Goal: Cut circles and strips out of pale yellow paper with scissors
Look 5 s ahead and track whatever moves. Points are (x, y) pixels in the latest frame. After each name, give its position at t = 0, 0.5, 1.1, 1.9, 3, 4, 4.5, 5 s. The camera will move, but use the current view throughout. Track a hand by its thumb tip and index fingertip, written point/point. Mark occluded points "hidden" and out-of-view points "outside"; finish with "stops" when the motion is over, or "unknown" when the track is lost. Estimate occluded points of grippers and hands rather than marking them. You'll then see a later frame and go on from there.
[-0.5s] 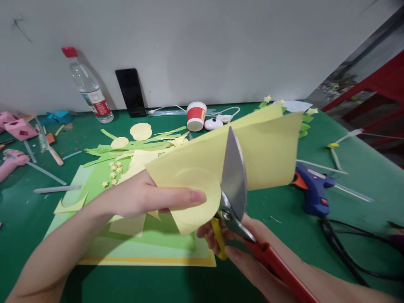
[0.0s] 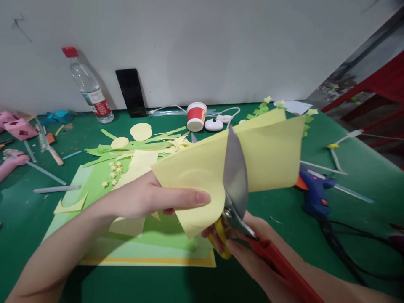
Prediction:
folded pale yellow paper: (219, 162) (217, 162) (211, 167) (224, 167) (189, 143) (221, 253) (246, 208) (237, 198)
scissors with red and yellow handles: hidden hidden (232, 218) (232, 219) (217, 209) (238, 240) stops
left hand: (212, 199)/(205, 203) (212, 197)/(203, 202) (210, 199)/(199, 205) (200, 198)/(183, 206) (186, 166)/(178, 170) (217, 273)/(215, 264) (225, 192)/(201, 213) (230, 200)/(197, 217)

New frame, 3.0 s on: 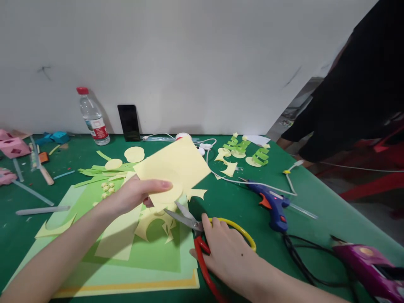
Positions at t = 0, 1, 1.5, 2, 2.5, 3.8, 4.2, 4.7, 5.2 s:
folded pale yellow paper: (174, 169) (198, 264) (214, 220) (209, 213) (214, 214) (219, 241) (208, 205) (201, 187) (193, 174)
scissors with red and yellow handles: (201, 229) (207, 246) stops
left hand: (170, 187)/(165, 190) (195, 282)/(194, 277) (198, 207)/(181, 225) (203, 215)/(179, 231) (205, 209)/(206, 229) (211, 237)/(183, 253) (195, 209)/(165, 221) (184, 191)/(183, 220) (180, 181)/(181, 206)
right hand: (203, 245)/(201, 216) (201, 267)/(209, 268) (206, 219)/(197, 213) (207, 215)/(202, 220) (205, 216)/(195, 211) (209, 234)/(200, 232) (219, 228)/(225, 229) (244, 210)/(265, 205) (225, 298)/outside

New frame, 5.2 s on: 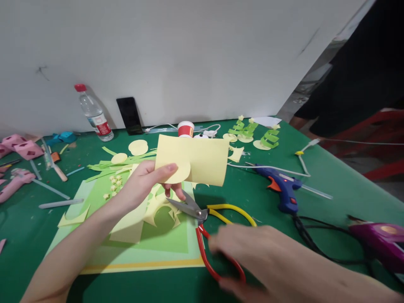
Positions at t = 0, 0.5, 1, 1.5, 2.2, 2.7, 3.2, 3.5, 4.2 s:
folded pale yellow paper: (191, 160) (190, 159) (177, 146) (155, 128) (169, 140) (186, 157) (190, 163) (191, 164) (190, 167)
scissors with red and yellow handles: (203, 218) (202, 216) (204, 213) (216, 221) (197, 201) (204, 198) stops
left hand: (179, 167)/(181, 192) (171, 182)/(177, 205) (164, 167)/(163, 194) (143, 142)/(142, 169) (160, 161)/(167, 184) (176, 177)/(179, 205) (180, 184)/(179, 215) (181, 184)/(178, 216) (180, 182)/(176, 216)
right hand: (228, 273)/(216, 279) (234, 249)/(218, 213) (238, 253)/(214, 206) (218, 236)/(197, 214) (214, 221)/(192, 215) (212, 222)/(191, 211) (210, 225)/(197, 219) (209, 217)/(202, 219) (214, 218)/(204, 215)

